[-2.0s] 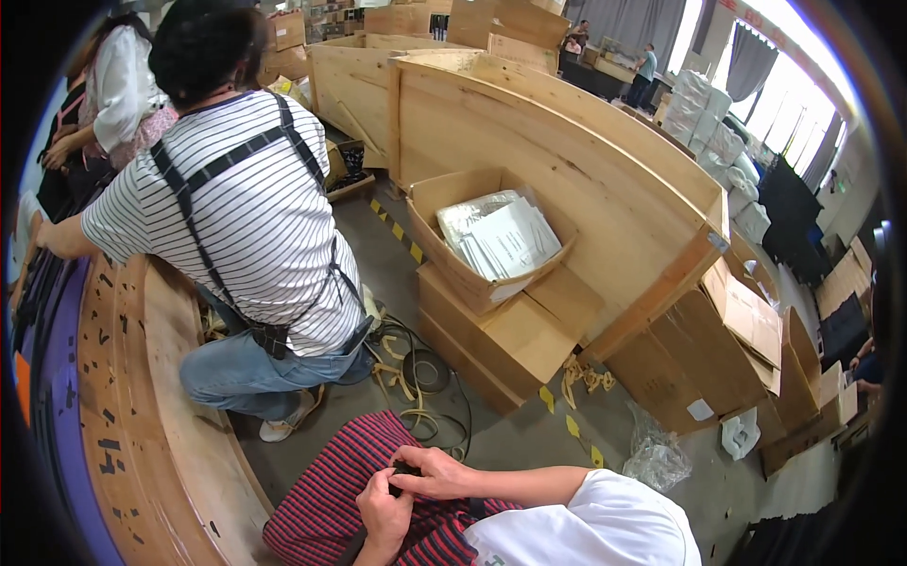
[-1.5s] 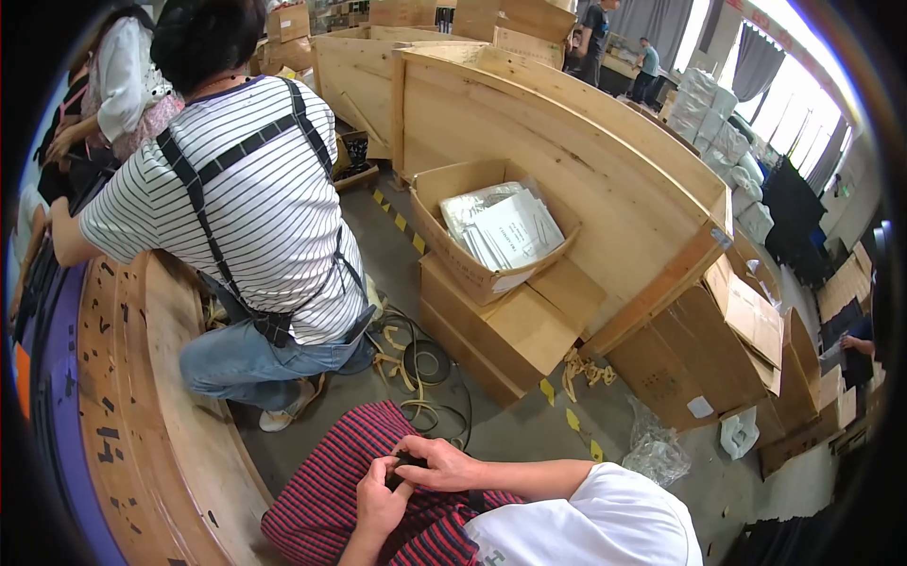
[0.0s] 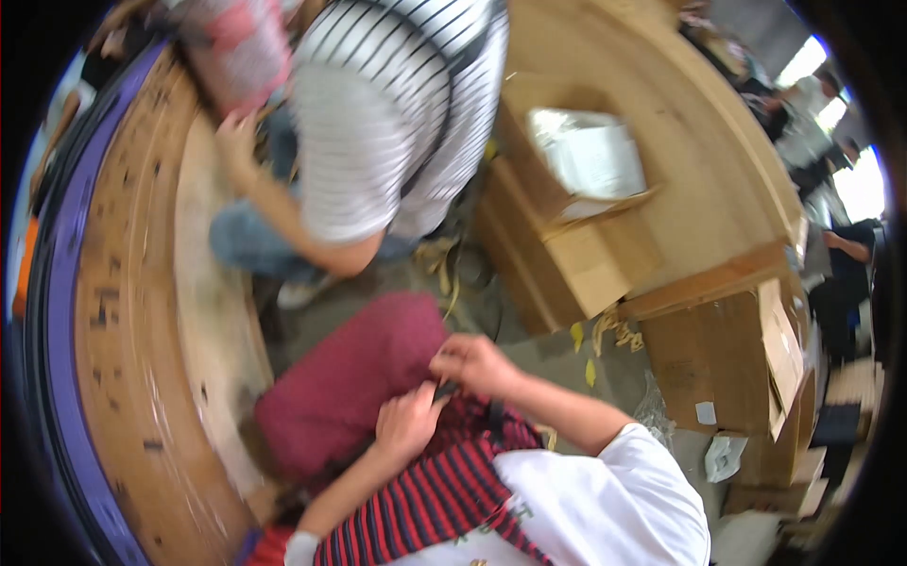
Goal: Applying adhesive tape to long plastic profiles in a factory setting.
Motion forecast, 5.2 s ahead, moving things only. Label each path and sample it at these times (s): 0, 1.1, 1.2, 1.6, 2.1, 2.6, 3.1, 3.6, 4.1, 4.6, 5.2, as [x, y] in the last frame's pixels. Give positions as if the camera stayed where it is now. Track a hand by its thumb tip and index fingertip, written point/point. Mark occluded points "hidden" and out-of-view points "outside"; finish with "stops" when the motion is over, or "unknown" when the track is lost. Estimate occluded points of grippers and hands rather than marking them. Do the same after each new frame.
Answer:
long black plastic profile: [408, 420] [347, 437] [348, 437] [354, 435] [348, 444] [350, 442] [342, 444] [352, 425] [364, 418] [372, 418] [365, 428]
strip of black foam tape with yellow backing: hidden [421, 368] [423, 371] [422, 366] [439, 350] [431, 338] [429, 348] [421, 358] [426, 356] [420, 343] [426, 354]
left hand: [444, 398]/[430, 394] [410, 418]/[402, 425] [413, 422]/[404, 428] [422, 419]/[414, 422] [430, 389]/[410, 388] [432, 389]/[410, 390] [429, 390]/[410, 389] [417, 405]/[405, 411] [418, 406]/[415, 405] [431, 396]/[425, 391] [432, 402]/[422, 403]
right hand: [436, 362]/[438, 367] [414, 400]/[407, 365] [417, 402]/[408, 367] [425, 404]/[407, 366] [419, 374]/[422, 346] [422, 358]/[427, 342] [410, 369]/[421, 353] [413, 390]/[406, 356] [424, 390]/[412, 357] [417, 369]/[424, 353] [427, 385]/[422, 358]

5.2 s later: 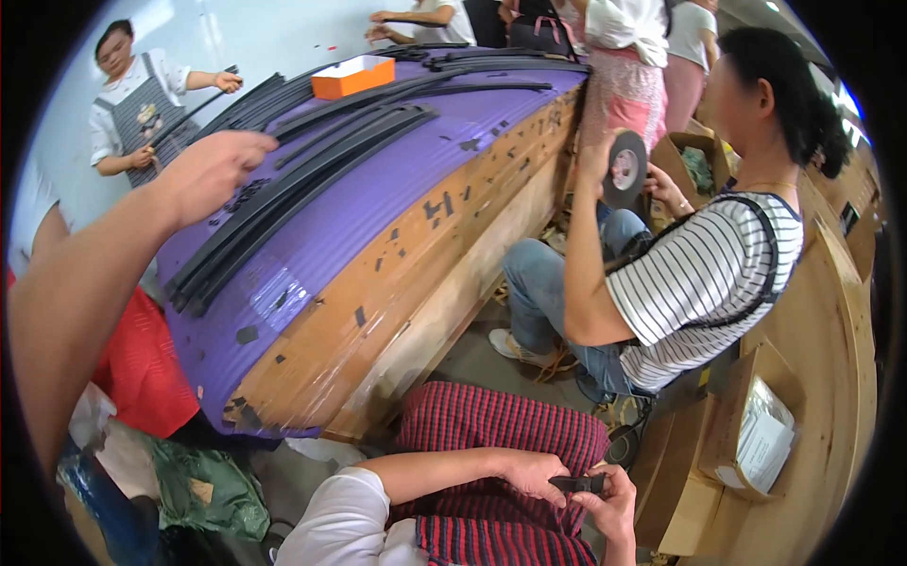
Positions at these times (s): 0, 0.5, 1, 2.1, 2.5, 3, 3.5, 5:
long black plastic profile: [503, 477] [481, 463] [483, 468] [282, 168] [268, 187] [289, 180] [284, 171] hidden
strip of black foam tape with yellow backing: [597, 475] [601, 462] [621, 452] [581, 446] [576, 446] [581, 445] [579, 443] [581, 418]
left hand: [564, 505]/[551, 499] [557, 486]/[557, 464] [496, 482]/[500, 454] [303, 162]/[298, 135] [323, 164]/[304, 157] [325, 158]/[305, 159] [316, 154]/[310, 136] [592, 389]/[588, 397]
right hand: [576, 493]/[590, 475] [583, 472]/[603, 454] [623, 452]/[624, 451] [546, 461]/[549, 454] [544, 458]/[548, 450] [544, 461]/[549, 458] [539, 461]/[544, 457] [596, 463]/[597, 457]

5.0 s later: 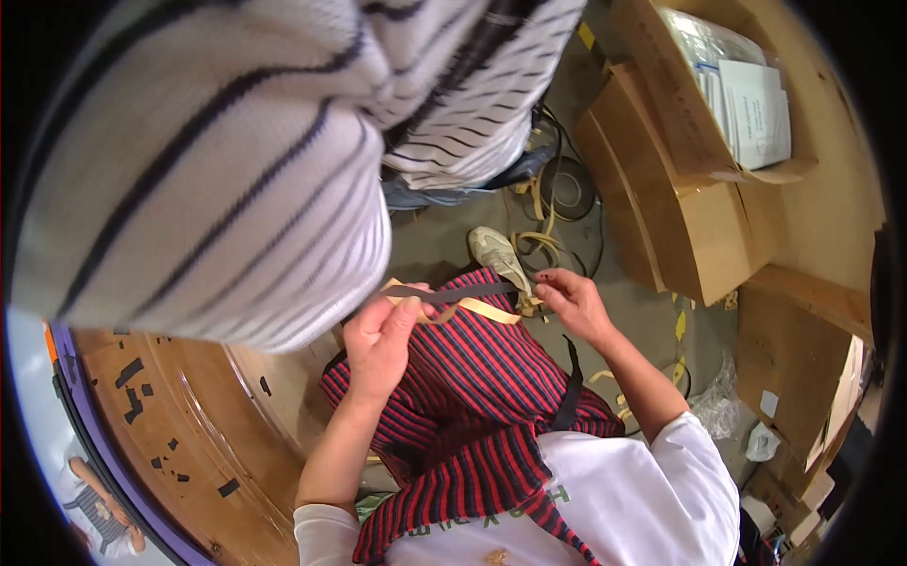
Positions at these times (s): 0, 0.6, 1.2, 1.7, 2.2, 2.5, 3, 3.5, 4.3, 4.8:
roll of black foam tape with yellow backing: [568, 190] [568, 190] [568, 190] [568, 190] [630, 309] [674, 328] [450, 546] [298, 531] [344, 509] [325, 500]
strip of black foam tape with yellow backing: [461, 296] [428, 324] hidden hidden hidden hidden hidden hidden hidden hidden
left hand: [414, 300]/[425, 303] [368, 317]/[367, 295] [319, 389]/[315, 377] [307, 405]/[303, 399] [312, 386]/[298, 377] [332, 372]/[308, 359] outside outside [322, 543]/[265, 498] [269, 533]/[246, 486]
right hand: [543, 293]/[539, 279] [494, 343]/[490, 335] [569, 247]/[572, 241] [558, 221]/[558, 210] [592, 307]/[599, 282] [701, 285]/[675, 249] unknown

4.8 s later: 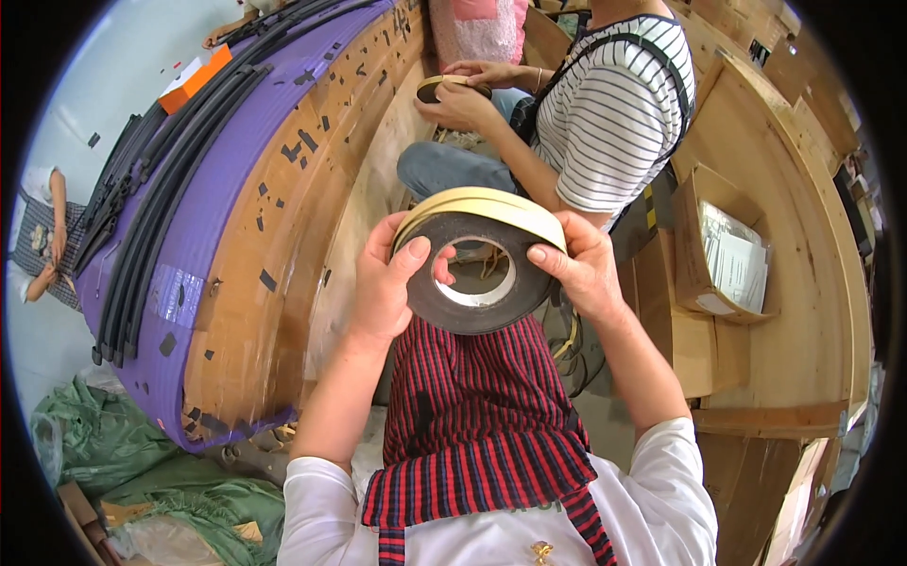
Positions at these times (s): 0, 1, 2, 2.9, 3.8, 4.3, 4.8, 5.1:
roll of black foam tape with yellow backing: [475, 263] [494, 305] [488, 372] [479, 382] [478, 368] [485, 331] [495, 330] [486, 347]
left hand: [424, 243]/[426, 219] [484, 307]/[475, 281] [457, 354]/[466, 346] [462, 387]/[468, 369] [459, 365]/[460, 352] [458, 328]/[458, 309] [460, 334]/[434, 276] [480, 362]/[482, 334]
right hand: [531, 253]/[532, 231] [516, 297]/[517, 277] [523, 356]/[512, 338] [542, 354]/[533, 340] [541, 338]/[534, 326] [532, 320]/[525, 301] [519, 347]/[529, 332] [499, 353]/[507, 340]

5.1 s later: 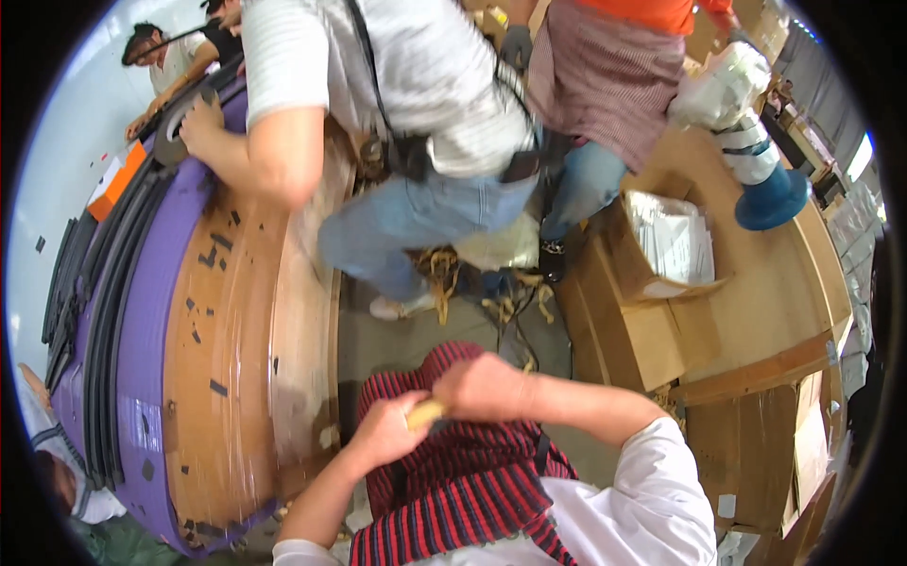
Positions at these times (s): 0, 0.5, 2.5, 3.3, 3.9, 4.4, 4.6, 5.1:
roll of black foam tape with yellow backing: [432, 410] [370, 328] [223, 350] [344, 382] [329, 343] [383, 386] [370, 376] [394, 371]
left hand: [434, 422]/[429, 395] [342, 369]/[342, 328] [222, 377]/[212, 361] [327, 400]/[317, 364] [303, 356]/[301, 336] [382, 389]/[367, 346] [353, 375]/[345, 355] [357, 398]/[320, 325]
right hand: [449, 410]/[454, 396] [404, 356]/[397, 331] [684, 142]/[676, 125] [381, 378]/[363, 349] [363, 322]/[352, 297] [382, 379]/[374, 352] [395, 374]/[377, 349] [416, 371]/[398, 354]

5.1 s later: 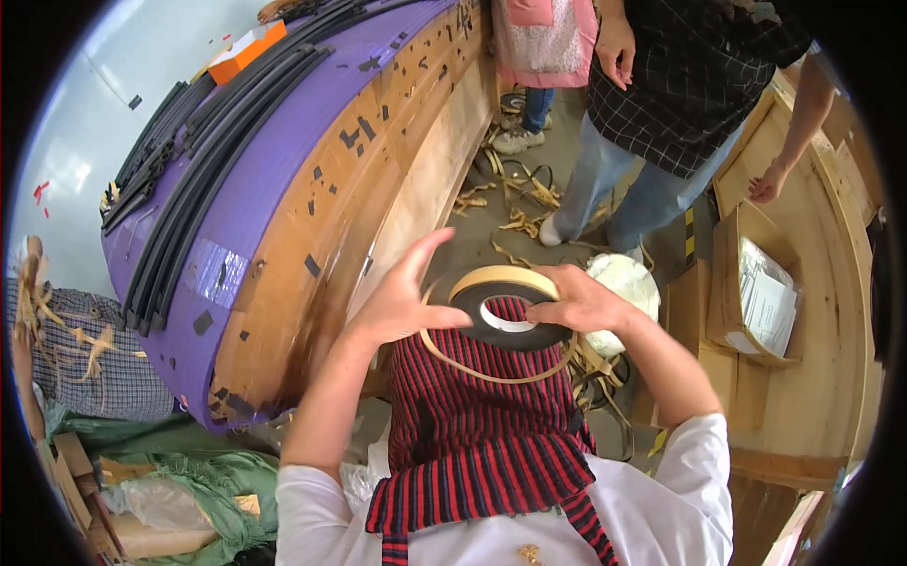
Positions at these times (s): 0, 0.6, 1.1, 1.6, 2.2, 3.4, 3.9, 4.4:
roll of black foam tape with yellow backing: [509, 308] [442, 275] [399, 251] [484, 357] [388, 279] [114, 227] [63, 205] hidden
left hand: [466, 321]/[452, 238] [416, 276]/[411, 253] [355, 256]/[353, 239] [447, 376]/[457, 323] [377, 298]/[359, 263] [60, 322]/[63, 278] unknown
right hand: [533, 316]/[518, 294] [523, 316]/[511, 294] [508, 293]/[496, 299] [520, 302]/[520, 281] [528, 397]/[522, 385] [468, 215]/[458, 200] [688, 162]/[683, 167] [774, 213]/[767, 182]

